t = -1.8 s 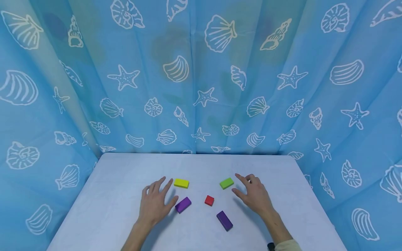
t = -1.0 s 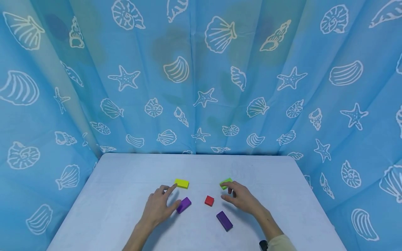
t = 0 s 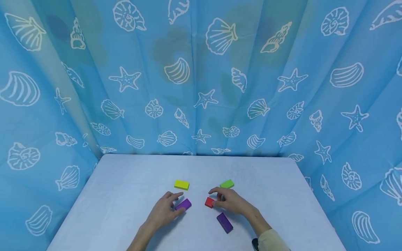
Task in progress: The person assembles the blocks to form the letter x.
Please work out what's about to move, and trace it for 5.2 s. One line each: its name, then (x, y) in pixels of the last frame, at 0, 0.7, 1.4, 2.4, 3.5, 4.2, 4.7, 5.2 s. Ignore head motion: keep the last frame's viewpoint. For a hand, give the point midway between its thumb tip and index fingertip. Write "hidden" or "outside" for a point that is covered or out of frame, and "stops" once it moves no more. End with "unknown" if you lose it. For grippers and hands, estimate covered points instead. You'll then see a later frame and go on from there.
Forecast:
bright purple rectangular block: (183, 206) (184, 206) (184, 206) (184, 206) (195, 209) (202, 213) stops
left hand: (188, 199) (189, 200) (189, 203) (189, 202) (201, 207) (207, 210) stops

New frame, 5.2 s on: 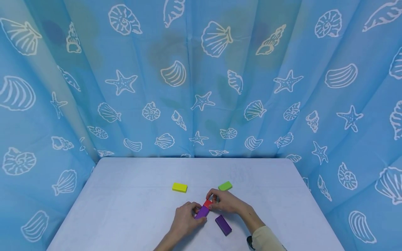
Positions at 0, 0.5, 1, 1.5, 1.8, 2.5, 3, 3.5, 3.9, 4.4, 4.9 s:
left hand: (207, 210) (206, 210) (207, 210) (207, 209) (206, 206) (201, 199) (197, 194) (192, 190) (187, 185) stops

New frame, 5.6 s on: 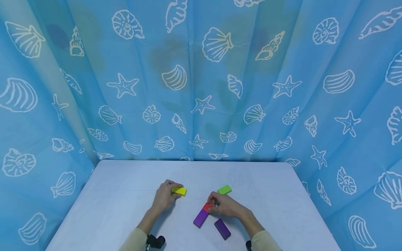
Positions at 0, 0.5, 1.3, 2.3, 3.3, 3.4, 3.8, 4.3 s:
yellow rectangular block: (179, 190) (179, 191) (179, 192) (184, 195) (190, 199) (191, 200) (193, 201) (196, 202)
left hand: (186, 188) (186, 188) (185, 189) (190, 191) (196, 195) (196, 196) (198, 197) (202, 198)

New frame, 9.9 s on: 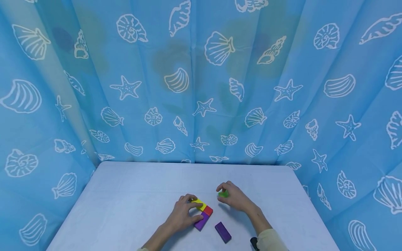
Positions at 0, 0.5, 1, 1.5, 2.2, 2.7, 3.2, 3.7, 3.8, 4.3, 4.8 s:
green rectangular block: (224, 194) (225, 193) (225, 194) (225, 194) (225, 194) (222, 195) (216, 198) (214, 202) stops
right hand: (219, 192) (224, 191) (226, 191) (226, 191) (225, 192) (223, 193) (218, 196) (215, 199) stops

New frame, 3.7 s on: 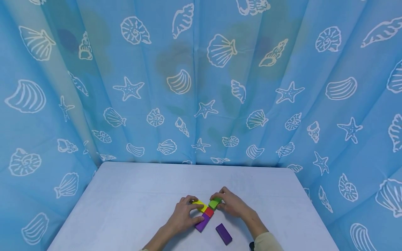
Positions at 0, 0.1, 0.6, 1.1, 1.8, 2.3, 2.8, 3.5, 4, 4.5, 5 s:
right hand: (216, 200) (216, 201) (216, 202) (215, 202) (215, 202) (217, 200) (220, 215) (221, 227) stops

